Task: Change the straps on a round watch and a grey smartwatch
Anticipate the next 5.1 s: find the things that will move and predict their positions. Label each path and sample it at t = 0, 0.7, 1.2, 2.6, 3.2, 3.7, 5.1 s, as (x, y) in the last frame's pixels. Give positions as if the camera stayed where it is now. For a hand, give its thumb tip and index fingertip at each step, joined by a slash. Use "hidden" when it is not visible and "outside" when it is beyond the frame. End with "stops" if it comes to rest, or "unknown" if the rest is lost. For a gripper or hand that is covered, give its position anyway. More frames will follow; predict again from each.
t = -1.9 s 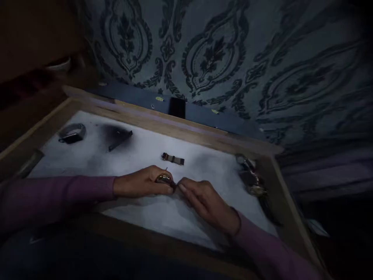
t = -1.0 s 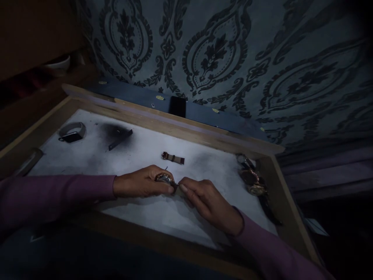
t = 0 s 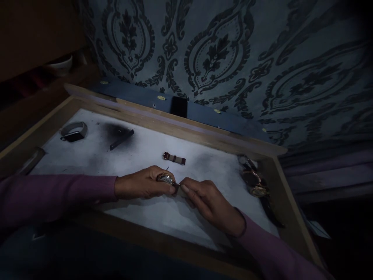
round metal watch case: (166, 180) (165, 179) (166, 180) (164, 186) (165, 185) (167, 178) (163, 188)
dark brown leather strap half: (178, 186) (178, 186) (178, 186) (178, 194) (177, 189) (179, 181) (180, 182)
left hand: (182, 190)/(170, 195) (179, 191)/(166, 193) (177, 190)/(165, 192) (177, 200)/(171, 209) (173, 192)/(159, 196) (175, 183)/(160, 189) (171, 195)/(177, 180)
right hand: (182, 187)/(186, 202) (181, 187)/(188, 203) (181, 187)/(187, 202) (188, 194)/(186, 210) (177, 190)/(188, 207) (180, 179)/(188, 196) (189, 178)/(183, 183)

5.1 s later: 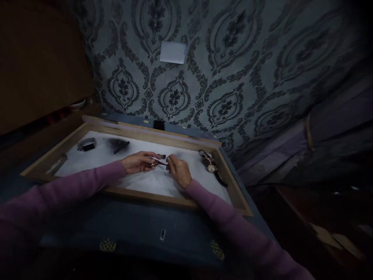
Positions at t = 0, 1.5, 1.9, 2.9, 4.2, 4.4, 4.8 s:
round metal watch case: (153, 163) (155, 157) (155, 154) stops
left hand: (158, 163)/(161, 159) (161, 162)/(158, 162) (162, 156)/(158, 159) stops
right hand: (168, 159)/(166, 165) (163, 156)/(163, 164) (162, 157)/(162, 165) stops

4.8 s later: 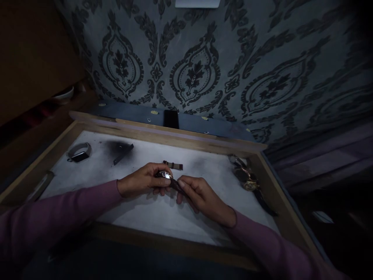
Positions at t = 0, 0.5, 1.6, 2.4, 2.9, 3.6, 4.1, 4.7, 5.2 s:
round metal watch case: (165, 176) (164, 175) (165, 176) (163, 181) (163, 181) (164, 182) (163, 183) (165, 181) (167, 181)
left hand: (176, 182)/(172, 182) (175, 182)/(173, 181) (175, 185)/(172, 184) (175, 190)/(169, 190) (175, 189)/(168, 190) (176, 194)/(170, 191) (176, 193)/(170, 194) (174, 186)/(169, 191) (174, 184)/(169, 190)
right hand: (177, 181)/(176, 196) (177, 182)/(176, 196) (178, 185)/(178, 197) (175, 186)/(184, 202) (176, 186)/(180, 200) (180, 189)/(187, 202) (179, 190)/(184, 201) (175, 183)/(182, 200) (176, 182)/(182, 197)

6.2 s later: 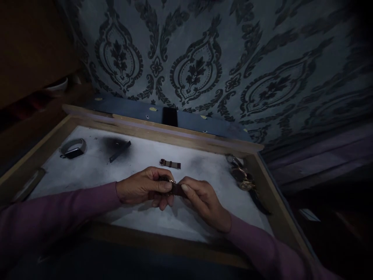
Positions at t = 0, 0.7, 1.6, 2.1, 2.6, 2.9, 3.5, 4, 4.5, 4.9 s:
round metal watch case: (168, 184) (164, 179) (164, 183) (165, 187) (163, 178) stops
left hand: (176, 183)/(170, 189) (174, 188)/(170, 187) (175, 194)/(170, 193) (174, 192)/(171, 191) (173, 186)/(172, 183) stops
right hand: (181, 184)/(183, 200) (177, 185)/(183, 200) (177, 188)/(185, 204) (178, 189)/(181, 204) (179, 182)/(181, 197) (178, 180)/(175, 191) (177, 180)/(175, 194) (176, 181)/(176, 197) stops

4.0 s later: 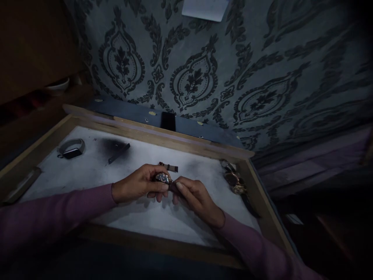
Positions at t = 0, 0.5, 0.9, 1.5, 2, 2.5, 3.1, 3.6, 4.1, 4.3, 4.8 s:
right hand: (176, 183)/(175, 199) (175, 185)/(173, 200) (175, 186)/(173, 202) (174, 189)/(177, 206) (179, 189)/(177, 204) (179, 188)/(176, 201) (178, 185)/(175, 198) (176, 188)/(176, 200) (177, 186)/(176, 197) (177, 186)/(176, 198) (179, 181)/(178, 192)

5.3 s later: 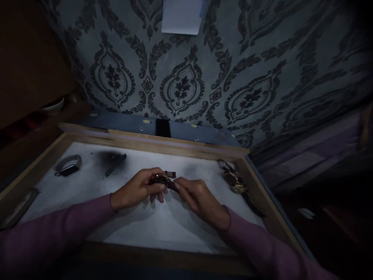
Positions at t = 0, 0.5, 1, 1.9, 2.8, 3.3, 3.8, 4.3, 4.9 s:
left hand: (170, 185)/(168, 186) (170, 185)/(167, 185) (168, 187)/(168, 187) (169, 184)/(166, 185) (164, 192)/(163, 198) (165, 188)/(166, 190) (164, 187)/(167, 191) (163, 189)/(163, 196) (167, 182)/(164, 184)
right hand: (174, 185)/(174, 195) (173, 185)/(173, 197) (172, 186)/(174, 199) (173, 185)/(174, 198) (169, 185)/(172, 200) (170, 184)/(172, 198) (171, 184)/(165, 184) stops

